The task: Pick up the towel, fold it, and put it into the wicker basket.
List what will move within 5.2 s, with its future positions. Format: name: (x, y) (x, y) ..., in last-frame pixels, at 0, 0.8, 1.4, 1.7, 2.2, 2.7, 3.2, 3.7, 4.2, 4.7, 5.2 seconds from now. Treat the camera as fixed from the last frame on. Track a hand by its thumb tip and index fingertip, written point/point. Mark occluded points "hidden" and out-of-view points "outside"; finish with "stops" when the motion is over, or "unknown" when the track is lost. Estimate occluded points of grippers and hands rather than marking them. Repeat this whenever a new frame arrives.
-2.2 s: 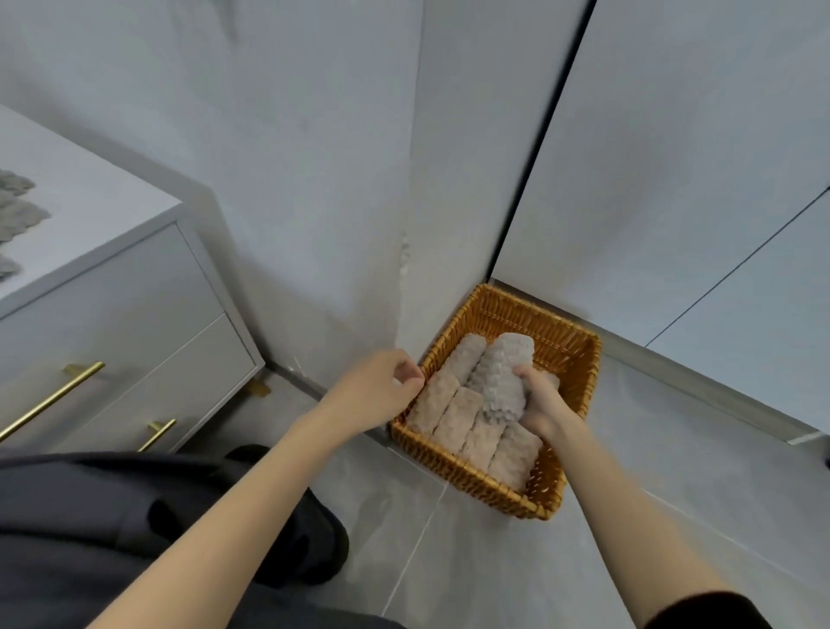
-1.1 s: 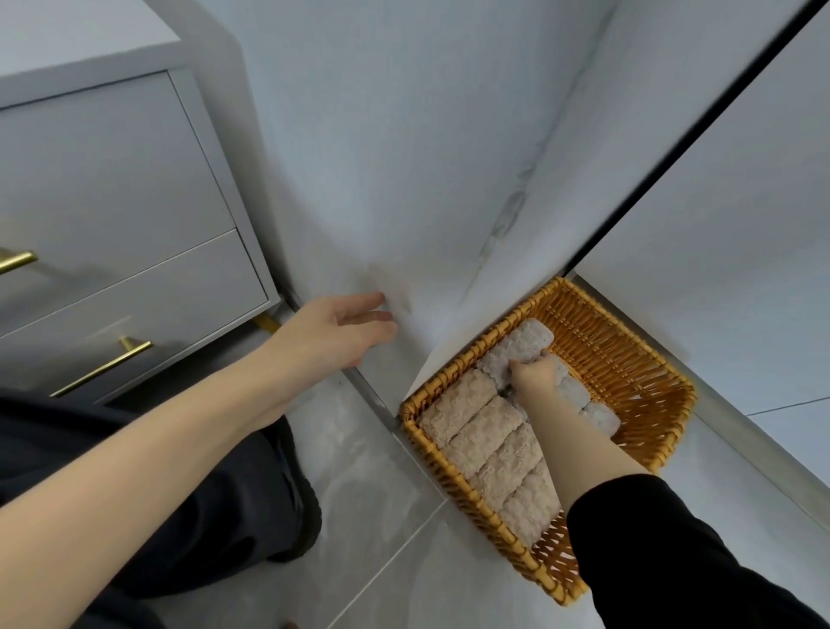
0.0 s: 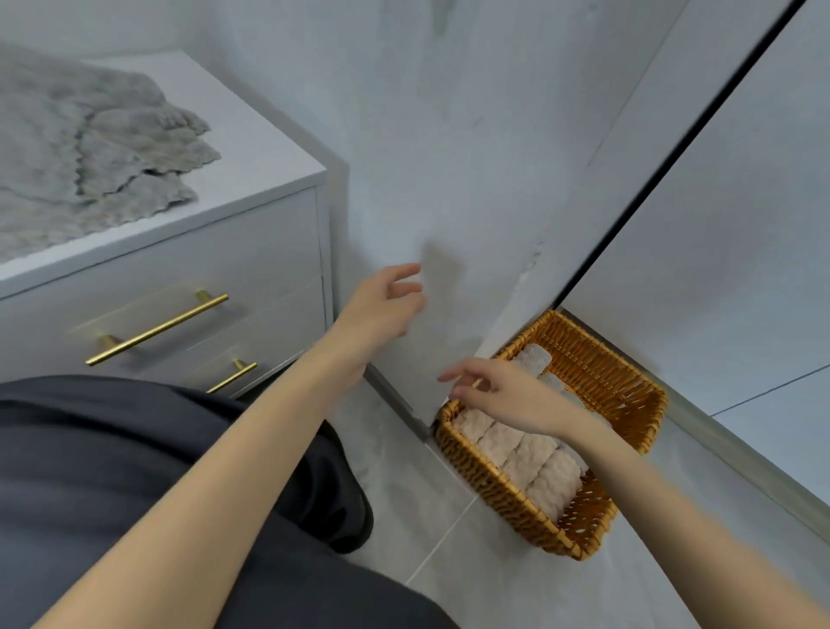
gray textured towel: (52, 123) (52, 123) outside outside (40, 186) (44, 187) outside (7, 159) (59, 200) (55, 196) (65, 193)
left hand: (425, 292)/(420, 258) outside outside outside outside outside outside outside outside outside outside
right hand: (452, 385)/(436, 378) (143, 131)/(123, 127) (33, 132)/(18, 57) outside (143, 96)/(162, 89) (101, 83)/(129, 116) outside (108, 42)/(107, 54) (167, 124)/(188, 138) (164, 119)/(189, 130) (159, 135)/(188, 151)

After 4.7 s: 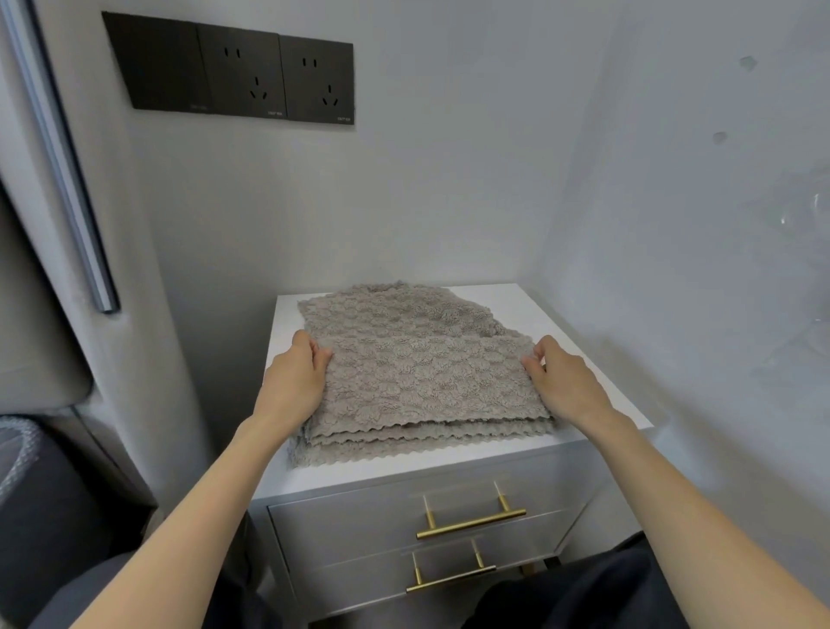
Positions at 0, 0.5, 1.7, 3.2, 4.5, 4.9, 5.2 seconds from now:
gray textured towel: (425, 381) (437, 383) (399, 328) (376, 360) (380, 360) (377, 364) (379, 368)
left hand: (326, 342)/(315, 358) (370, 341)/(364, 315) (380, 348)/(383, 359) (341, 392)/(351, 354) (345, 403)/(307, 429) (346, 412)/(365, 409) (333, 423)/(352, 415)
right hand: (525, 354)/(536, 362) (515, 363)/(539, 384) (458, 246)/(446, 226) (427, 415)/(407, 398) (432, 397)/(458, 425) (399, 420)/(382, 412) (396, 442)/(391, 419)

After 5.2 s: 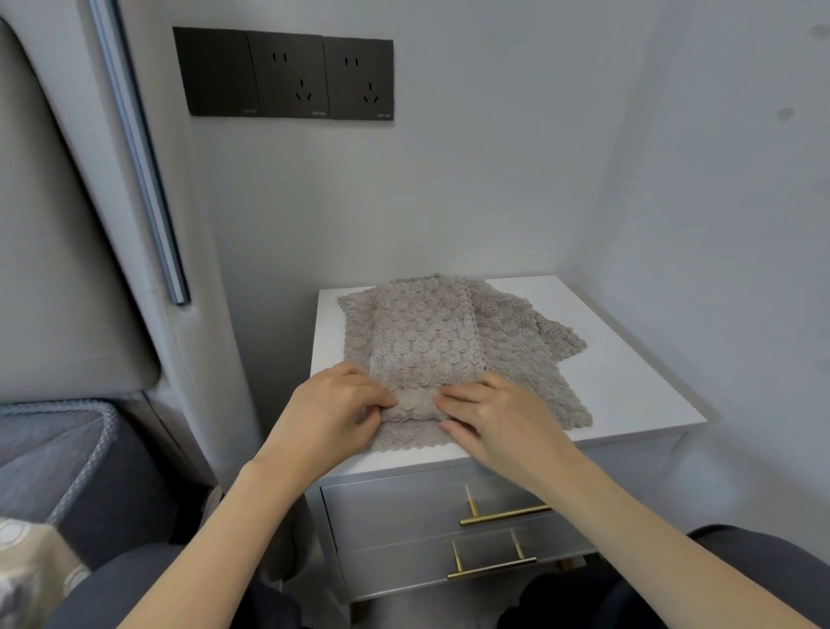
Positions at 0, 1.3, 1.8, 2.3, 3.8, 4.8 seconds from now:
left hand: (379, 410)/(397, 403) (383, 376)/(402, 370) (388, 396)/(401, 385) (384, 390)/(393, 358) (395, 380)/(412, 348) (383, 350)/(388, 355)
right hand: (440, 430)/(435, 408) (475, 363)/(473, 354) (441, 410)/(433, 387) (475, 386)/(456, 358) (452, 390)/(441, 362) (467, 342)/(463, 331)

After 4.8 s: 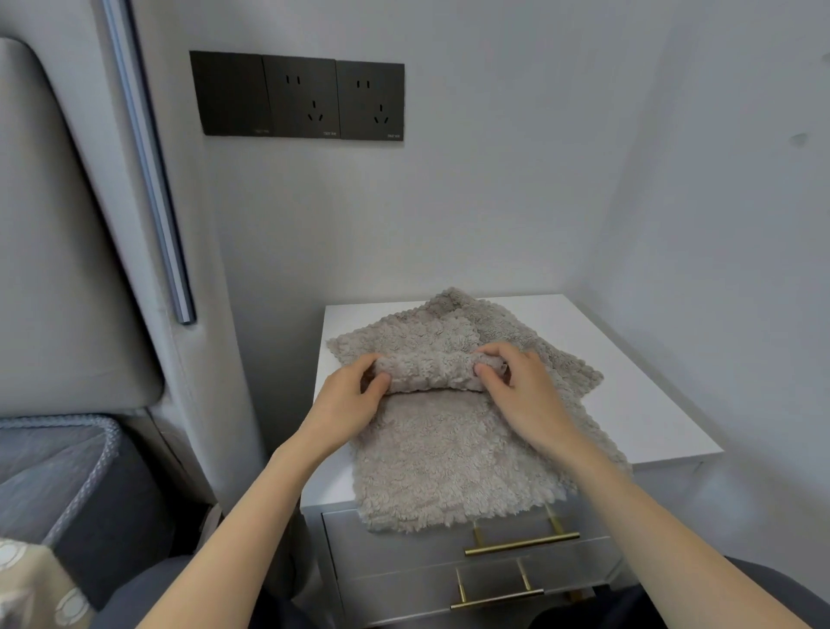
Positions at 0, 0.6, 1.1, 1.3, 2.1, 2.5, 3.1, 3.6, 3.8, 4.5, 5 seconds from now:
gray textured towel: (434, 371) (425, 352) (427, 356) (439, 390) (430, 409) (429, 407) (430, 374) (432, 377) (436, 366) (605, 398) outside
left hand: (388, 370)/(393, 375) (383, 350)/(367, 370) (383, 344)/(372, 351) (389, 376)/(380, 356) (411, 440)/(424, 389) (389, 433)/(417, 382) (392, 360)/(371, 386) (399, 365)/(387, 360) (402, 352)/(392, 357) (570, 369)/(544, 365) outside/(803, 538)
right hand: (474, 364)/(469, 352) (464, 330)/(479, 337) (464, 326)/(483, 321) (471, 355)/(492, 336) (460, 430)/(442, 401) (475, 429)/(444, 386) (462, 359)/(468, 339) (460, 367)/(463, 343) (465, 355)/(469, 337) (660, 412)/(648, 390) outside/(765, 549)

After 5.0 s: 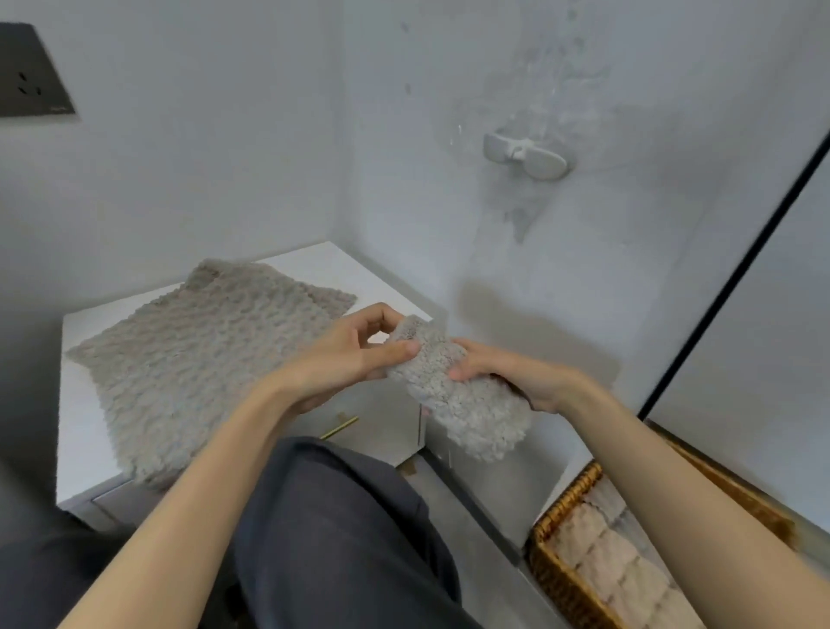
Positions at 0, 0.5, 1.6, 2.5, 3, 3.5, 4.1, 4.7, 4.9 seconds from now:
gray textured towel: (456, 389) (605, 520) (704, 531) (653, 507) (648, 503) (654, 502) (661, 504) stops
left hand: (422, 346)/(412, 343) (562, 454)/(539, 447) (616, 498)/(619, 490) (599, 491)/(608, 483) (596, 494)/(609, 490) (596, 493)/(608, 492) (598, 485)/(612, 480) (499, 423)/(514, 412) (420, 372)/(436, 360)
right hand: (444, 380)/(423, 362) (570, 507)/(547, 466) (688, 529)/(721, 548) (653, 516)/(664, 520) (649, 517)/(678, 506) (643, 531)/(628, 483) (645, 507)/(637, 476) (567, 495)/(550, 482) (507, 443)/(487, 431)

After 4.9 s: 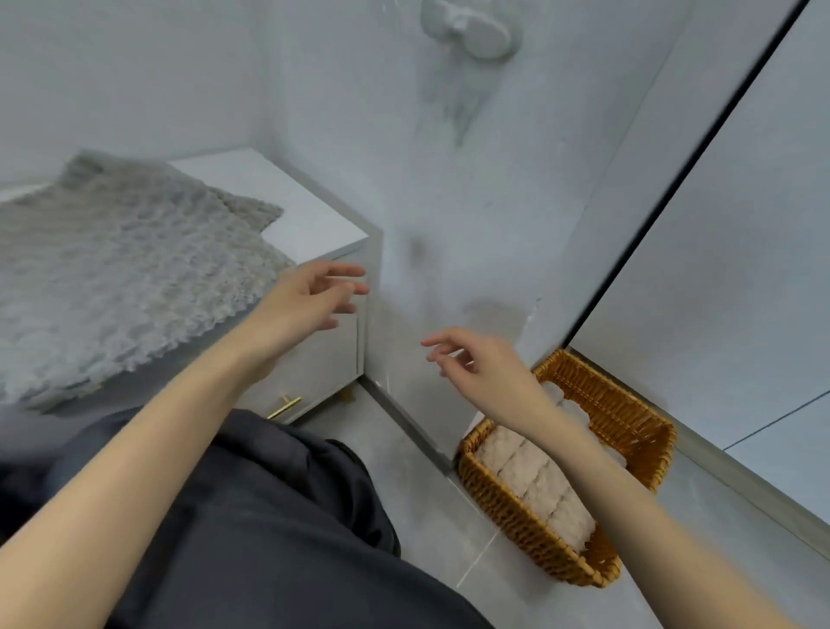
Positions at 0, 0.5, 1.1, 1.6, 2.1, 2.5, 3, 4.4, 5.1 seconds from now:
gray textured towel: (130, 272) (130, 272) (118, 279) (125, 270) (48, 195) (127, 257) (137, 257) (134, 255) (157, 264)
left hand: (350, 280)/(367, 268) outside (11, 308)/outside outside outside outside outside (63, 219)/(53, 190) (46, 254)/(4, 233)
right hand: (438, 354)/(420, 343) (247, 208)/(226, 201) (209, 234)/(207, 209) (205, 212)/(232, 222) (189, 106)/(204, 124) (213, 176)/(213, 183) (231, 200)/(250, 210) (139, 209)/(127, 191) (210, 230)/(214, 204)

